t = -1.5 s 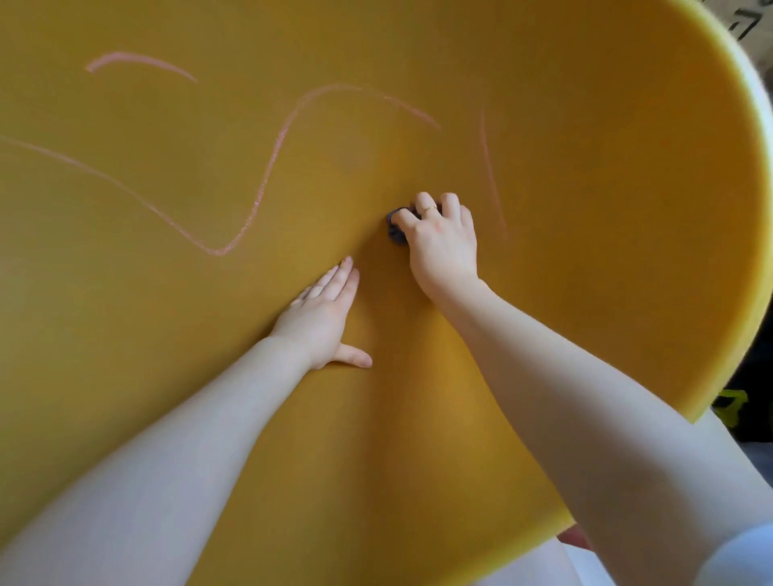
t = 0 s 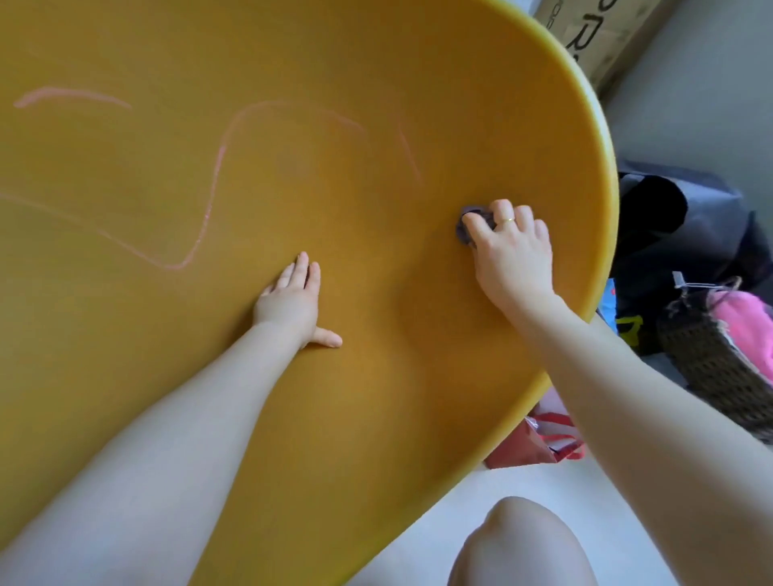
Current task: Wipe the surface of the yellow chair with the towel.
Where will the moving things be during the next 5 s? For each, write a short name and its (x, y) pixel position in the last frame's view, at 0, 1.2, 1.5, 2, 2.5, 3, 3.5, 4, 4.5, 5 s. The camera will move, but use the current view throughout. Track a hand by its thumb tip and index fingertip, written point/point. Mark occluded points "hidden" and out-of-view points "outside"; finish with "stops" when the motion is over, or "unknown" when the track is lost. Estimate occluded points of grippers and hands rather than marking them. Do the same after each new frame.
purple towel: (477, 225) (419, 242) (475, 121) (373, 231) (403, 100) (397, 48) (326, 190) (348, 18) (326, 83) (288, 169)
left hand: (342, 340)/(312, 258) (398, 247)/(378, 169) (380, 258)/(374, 169) (353, 257)/(361, 166) (354, 253)/(362, 166) (297, 173)/(282, 48) (295, 170)/(284, 50) (283, 192)/(274, 68) (260, 143)/(233, 9) (254, 172)/(213, 26)
right hand: (491, 243)/(485, 225) (434, 260)/(421, 242) (487, 134)/(483, 119) (383, 245)/(373, 230) (417, 120)/(408, 93) (412, 60)/(399, 34) (342, 202)/(325, 190) (359, 44)/(348, 5) (341, 95)/(325, 72) (301, 186)/(282, 158)

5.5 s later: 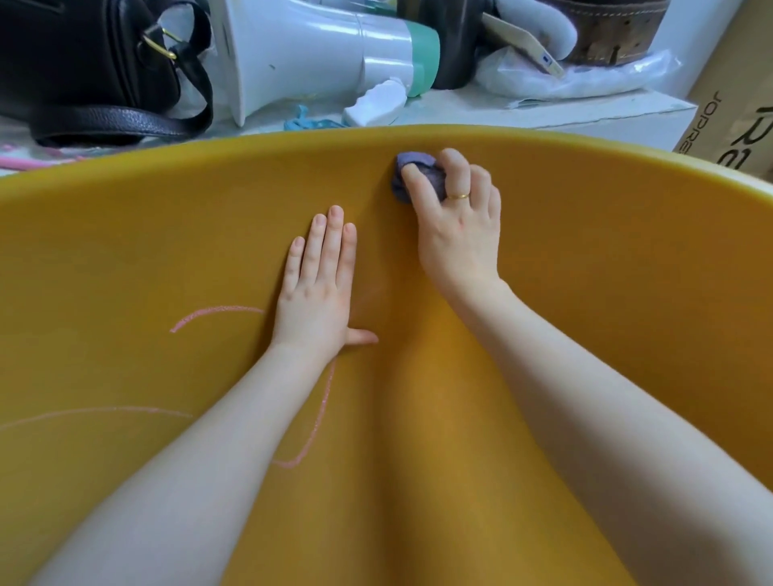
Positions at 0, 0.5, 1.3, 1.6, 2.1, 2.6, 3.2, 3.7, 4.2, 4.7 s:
purple towel: (418, 178) (388, 306) (361, 280) (353, 178) (383, 388) (660, 326) (449, 276) (629, 211) (396, 251) (477, 251)
left hand: (376, 335)/(345, 217) (313, 352)/(317, 230) (307, 349)/(279, 220) (310, 352)/(281, 221) (303, 343)/(282, 251) (399, 397)/(366, 292) (381, 405)/(357, 278) (385, 372)/(357, 254) (374, 395)/(359, 258) (320, 405)/(289, 282)
right hand: (434, 193)/(418, 160) (410, 313)/(384, 296) (374, 291)/(353, 268) (369, 198)/(346, 165) (407, 415)/(378, 385) (660, 342)/(684, 313) (441, 306)/(454, 266) (623, 249)/(651, 196) (403, 277)/(396, 237) (484, 279)/(472, 239)

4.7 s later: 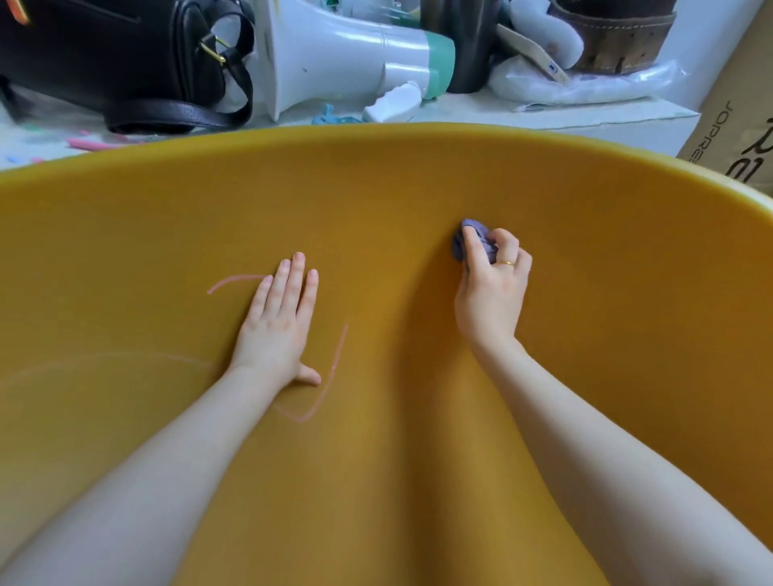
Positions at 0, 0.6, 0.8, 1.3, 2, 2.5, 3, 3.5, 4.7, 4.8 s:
purple towel: (475, 243) (340, 417) (330, 343) (318, 438) (285, 417) (394, 411) (393, 426) (474, 356) (566, 438) (548, 428)
left hand: (327, 373)/(306, 261) (317, 377)/(296, 274) (278, 442)/(255, 321) (249, 433)/(231, 317) (251, 430)/(233, 321) (271, 428)/(262, 336) (346, 464)/(337, 356) (348, 459)/(338, 353) (400, 536)/(396, 415) (400, 536)/(395, 416)
right hand: (480, 268)/(471, 232) (357, 417)/(329, 417) (344, 348)/(322, 338) (334, 440)/(308, 436) (290, 419)/(270, 413) (401, 420)/(392, 392) (399, 438)/(389, 423) (478, 381)/(468, 356) (590, 470)/(572, 434) (565, 466)/(546, 425)

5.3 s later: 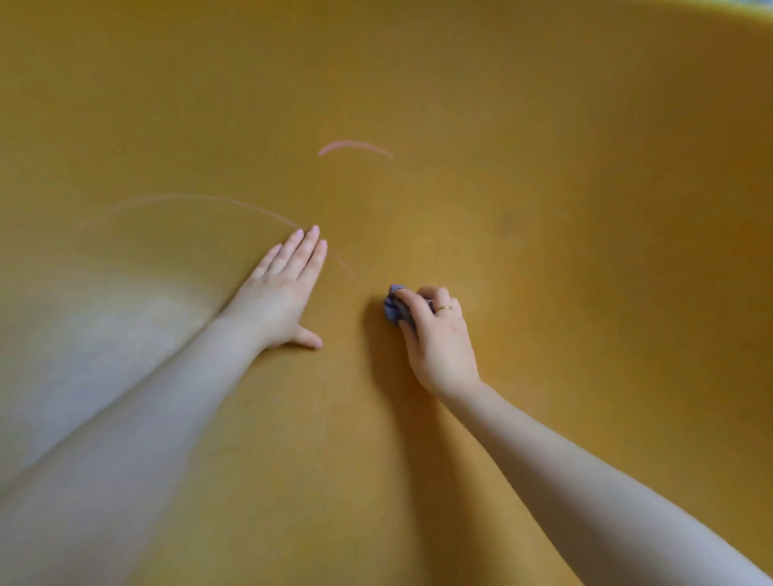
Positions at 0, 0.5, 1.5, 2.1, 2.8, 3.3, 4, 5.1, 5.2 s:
purple towel: (402, 307) (344, 191) (346, 254) (343, 130) (305, 114) outside (262, 135) (207, 201) (223, 247)
left hand: (327, 345)/(324, 236) (309, 295)/(263, 173) (304, 291)/(264, 172) (238, 228)/(223, 74) (244, 222)/(222, 76) (250, 218)/(179, 75) (194, 240)/(117, 96) (195, 252)/(94, 98) (184, 248)/(87, 101)
right hand: (405, 316)/(395, 291) (350, 194)/(340, 185) (355, 263)/(337, 244) (354, 148)/(338, 115) (315, 135)/(295, 98) (316, 21)/outside (276, 143)/(256, 106) (219, 213)/(191, 191) (236, 257)/(207, 238)

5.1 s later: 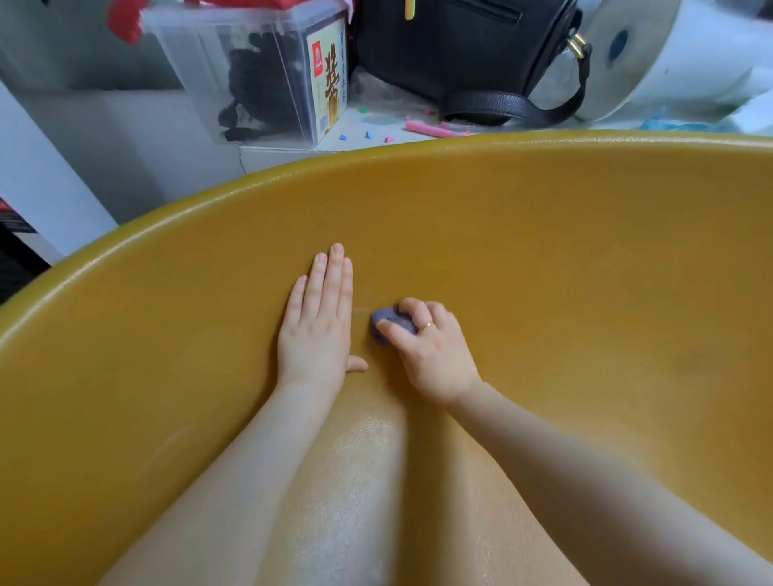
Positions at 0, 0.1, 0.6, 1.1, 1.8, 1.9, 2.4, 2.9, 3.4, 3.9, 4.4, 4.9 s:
purple towel: (391, 325) (396, 365) (371, 206) (343, 254) (318, 276) (310, 204) (308, 392) (151, 483) (223, 276) (76, 351) (68, 332) (281, 206)
left hand: (376, 371)/(335, 250) (368, 367)/(334, 254) (321, 372)/(284, 258) (319, 370)/(283, 259) (287, 387)/(242, 268) (283, 392)/(219, 265) (236, 361)/(241, 279) (56, 399)/(66, 327) outside/(7, 273) outside/(29, 292) (21, 330)/(65, 235) (133, 270)/(150, 190)
right hand: (398, 335)/(381, 317) (405, 375)/(384, 356) (377, 234)/(366, 199) (354, 265)/(337, 241) (331, 288)/(307, 264) (324, 222)/(309, 189) (316, 398)/(295, 380) (128, 513)/(121, 474) (229, 288)/(219, 265) (83, 362)/(64, 328) (38, 361)/(68, 324) (272, 223)/(281, 203)

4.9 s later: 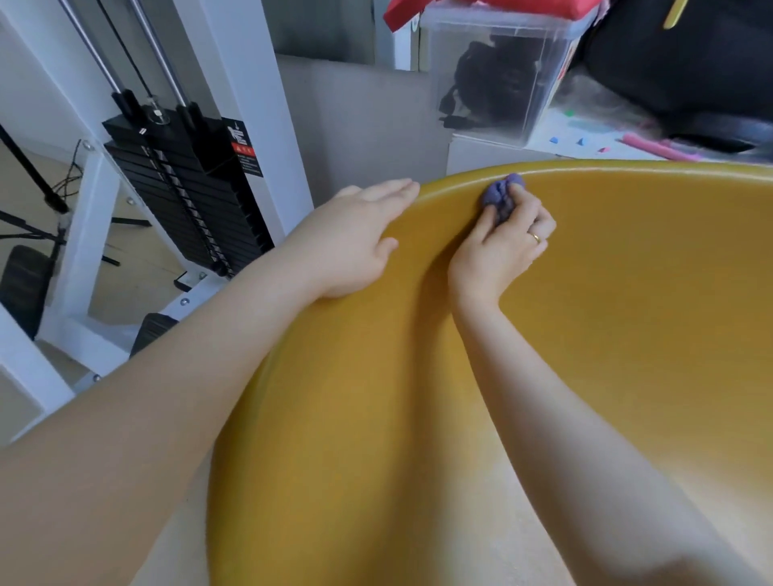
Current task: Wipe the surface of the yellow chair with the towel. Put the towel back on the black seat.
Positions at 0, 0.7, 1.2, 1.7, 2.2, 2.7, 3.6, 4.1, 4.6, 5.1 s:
purple towel: (501, 198) (481, 261) (535, 261) (495, 430) (552, 303) (557, 517) outside hidden hidden hidden
left hand: (395, 230)/(421, 168) (406, 254)/(422, 167) (423, 403)/(435, 285) (460, 422)/(468, 308) (464, 423)/(471, 306) (515, 460)/(506, 378) outside/(535, 564) unknown
right hand: (490, 212)/(499, 195) (479, 277)/(474, 259) (542, 279)/(533, 259) (510, 438)/(489, 422) (558, 328)/(548, 301) (566, 531)/(547, 507) outside unknown

